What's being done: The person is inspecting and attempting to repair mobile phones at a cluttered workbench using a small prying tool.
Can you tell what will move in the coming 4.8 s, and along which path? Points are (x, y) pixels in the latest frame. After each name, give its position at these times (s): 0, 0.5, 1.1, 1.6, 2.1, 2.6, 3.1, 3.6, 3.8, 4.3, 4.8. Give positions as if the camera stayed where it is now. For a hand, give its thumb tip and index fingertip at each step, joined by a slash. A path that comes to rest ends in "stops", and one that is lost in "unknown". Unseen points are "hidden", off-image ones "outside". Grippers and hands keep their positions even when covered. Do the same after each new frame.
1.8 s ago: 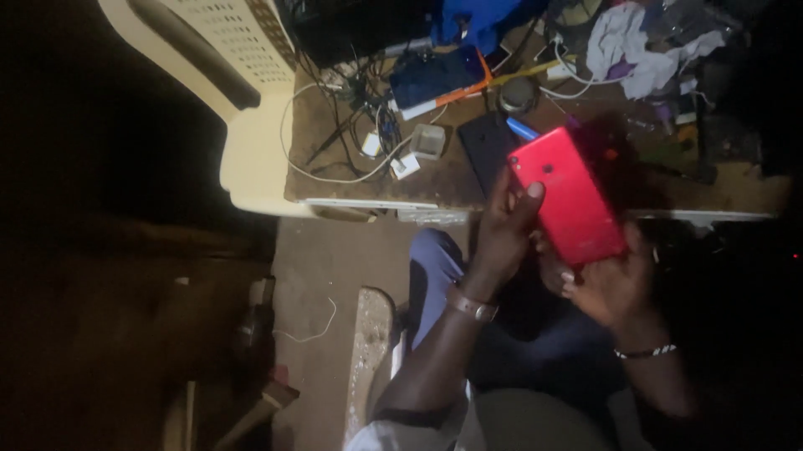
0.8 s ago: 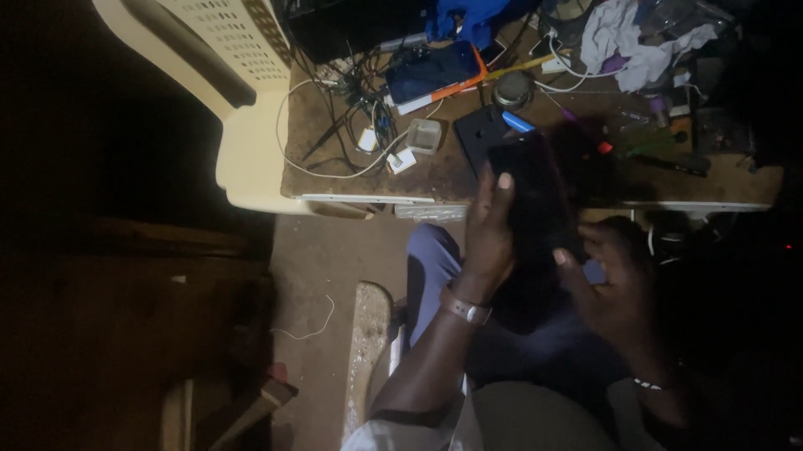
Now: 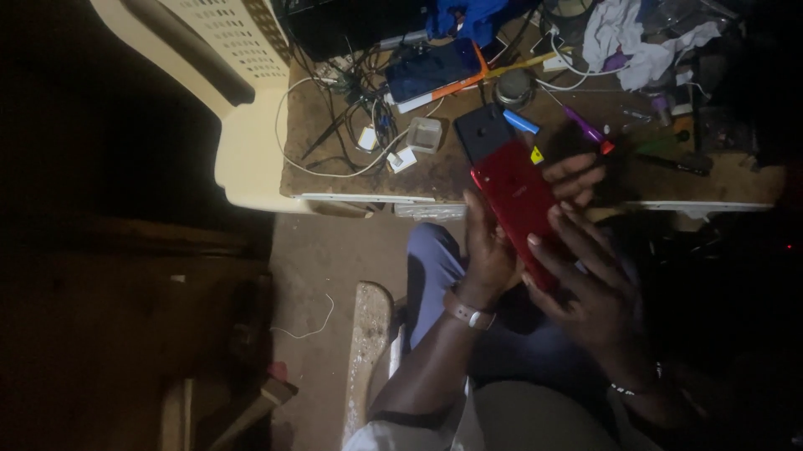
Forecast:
red smartphone: (524, 214) (520, 215) (519, 216) (521, 217) (562, 240) (583, 248) (578, 230) (552, 206) (544, 194) (565, 226) (576, 236)
left hand: (464, 204)/(512, 179) (460, 183)/(543, 148) (457, 190)/(512, 200) (459, 185)/(553, 139) (537, 190)/(580, 184) (558, 200)/(601, 202) (509, 180)/(564, 169) (517, 183)/(495, 135) (583, 214)/(518, 141) (534, 198)/(536, 147) (553, 214)/(552, 153)
right hand: (526, 271)/(526, 237) (534, 281)/(550, 232) (539, 281)/(548, 251) (539, 280)/(550, 252) (578, 260)/(564, 256) (576, 265)/(580, 262) (613, 260)/(620, 258) (583, 240)/(560, 231) (570, 244)/(567, 231) (593, 254)/(576, 232) (603, 262)/(552, 234)

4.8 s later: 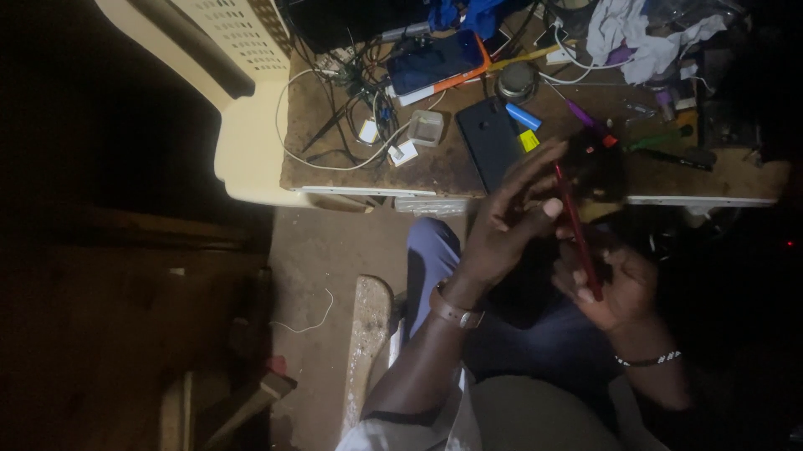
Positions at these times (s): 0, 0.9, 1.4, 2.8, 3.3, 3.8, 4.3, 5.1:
red smartphone: (578, 231) (567, 247) (566, 190) (541, 181) (550, 175) (556, 179) (520, 183) (518, 179)
left hand: (557, 207)/(556, 146) (544, 210)/(545, 182) (518, 163)/(520, 139) (492, 148)/(498, 152) (486, 150)/(491, 150) (481, 151)/(474, 154) (555, 170)/(508, 153) (546, 168)/(502, 153)
right hand: (605, 257)/(554, 229) (596, 262)/(563, 223) (597, 217)/(596, 185) (558, 193)/(563, 180) (547, 172)/(544, 167) (563, 171)/(565, 177) (542, 243)/(532, 201) (546, 240)/(533, 198)

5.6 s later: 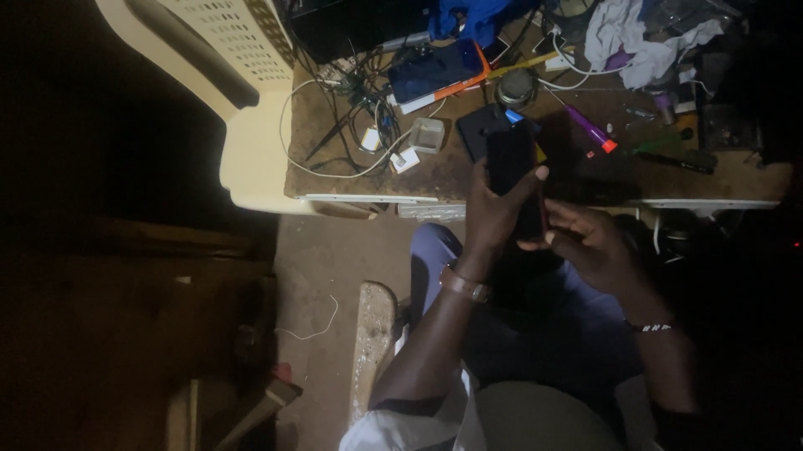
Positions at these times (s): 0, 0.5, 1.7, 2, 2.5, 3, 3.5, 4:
left hand: (547, 165)/(502, 151) (550, 169)/(515, 150) (480, 184)/(524, 181) (507, 194)/(519, 190) (535, 171)/(516, 146) (533, 166)/(507, 144) (543, 172)/(513, 147) (538, 174)/(520, 148)
right hand: (538, 233)/(526, 195) (545, 227)/(530, 202) (543, 243)/(535, 220) (537, 250)/(530, 218) (545, 250)/(535, 214) (545, 244)/(536, 210) (548, 245)/(544, 211) (550, 236)/(546, 217)

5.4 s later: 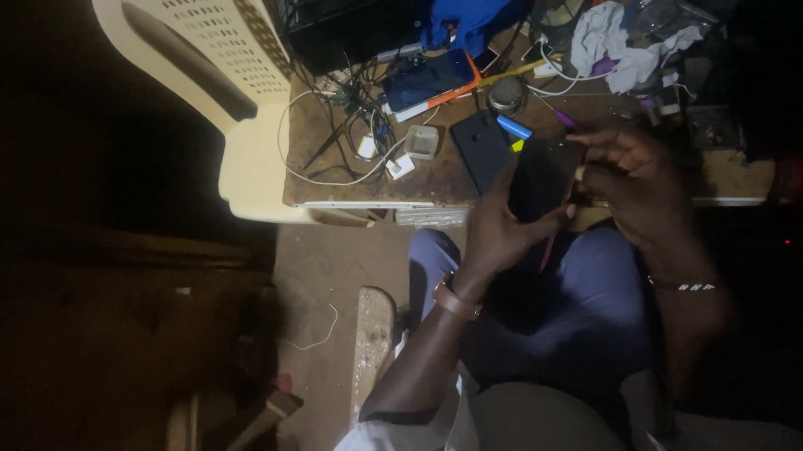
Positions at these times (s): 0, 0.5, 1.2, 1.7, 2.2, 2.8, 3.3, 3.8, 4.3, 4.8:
red smartphone: (542, 198) (541, 196) (539, 199) (540, 188) (545, 186) (558, 163) (530, 164) (527, 153) (530, 167) (525, 170)
left hand: (570, 210)/(538, 162) (566, 223)/(533, 151) (552, 225)/(529, 158) (543, 227)/(542, 139) (538, 233)/(551, 151) (557, 190)/(556, 101) (523, 110)/(541, 96) (534, 125)/(530, 77) (533, 134)/(508, 114) (532, 142)/(493, 112)
right hand: (576, 172)/(577, 143) (583, 161)/(582, 150) (585, 168)/(576, 159) (601, 167)/(589, 157) (602, 189)/(587, 176) (582, 199)/(593, 166) (548, 216)/(553, 174) (557, 220)/(549, 181) (555, 229)/(567, 169) (562, 217)/(557, 191)

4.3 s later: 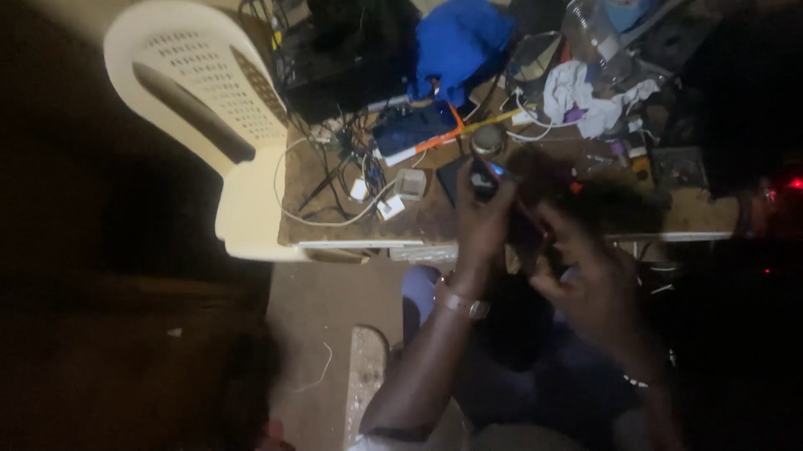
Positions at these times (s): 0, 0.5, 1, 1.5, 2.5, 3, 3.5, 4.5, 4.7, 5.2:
red smartphone: (512, 207) (508, 210) (517, 210) (527, 228) (529, 203) (525, 207) (527, 210) (489, 215) (523, 199) (483, 197)
left hand: (513, 177)/(490, 159) (513, 185)/(476, 157) (537, 197)/(507, 145) (541, 197)/(531, 159) (548, 230)/(524, 174) (543, 241)/(525, 178) (540, 244)/(522, 174) (490, 254)/(515, 182) (523, 247)/(550, 150) (481, 193)/(478, 175)
right hand: (540, 265)/(546, 209) (545, 253)/(538, 230) (533, 268)/(527, 255) (549, 239)/(538, 207) (558, 200)/(556, 162) (559, 198)/(559, 176) (573, 187)/(566, 179) (554, 208)/(542, 182) (546, 205)/(537, 181) (524, 229)/(541, 182)

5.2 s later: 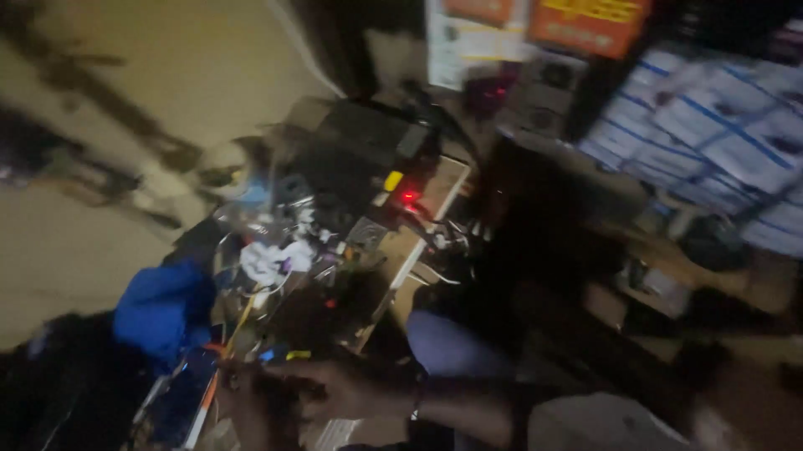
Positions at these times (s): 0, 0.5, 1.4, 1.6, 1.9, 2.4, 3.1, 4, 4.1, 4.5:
red smartphone: (270, 395) (271, 397) (274, 379) (280, 374) (280, 382) (276, 385) (274, 384) (292, 377) (290, 378) (281, 369)
left hand: (286, 376)/(272, 367) (295, 372)/(266, 355) (274, 359)/(208, 357) (282, 358)/(216, 349) (298, 379)/(215, 363) (303, 397)/(232, 369) (313, 399)/(216, 371) (324, 399)/(238, 360) (323, 399)/(238, 358) (321, 390)/(239, 344)
right hand: (290, 405)/(267, 367) (302, 392)/(280, 383) (328, 384)/(304, 363) (332, 381)/(311, 362) (326, 383)/(298, 361) (324, 407)/(289, 377) (289, 375)/(259, 335) (283, 338)/(276, 329) (280, 334)/(275, 328) (279, 318)/(274, 314)

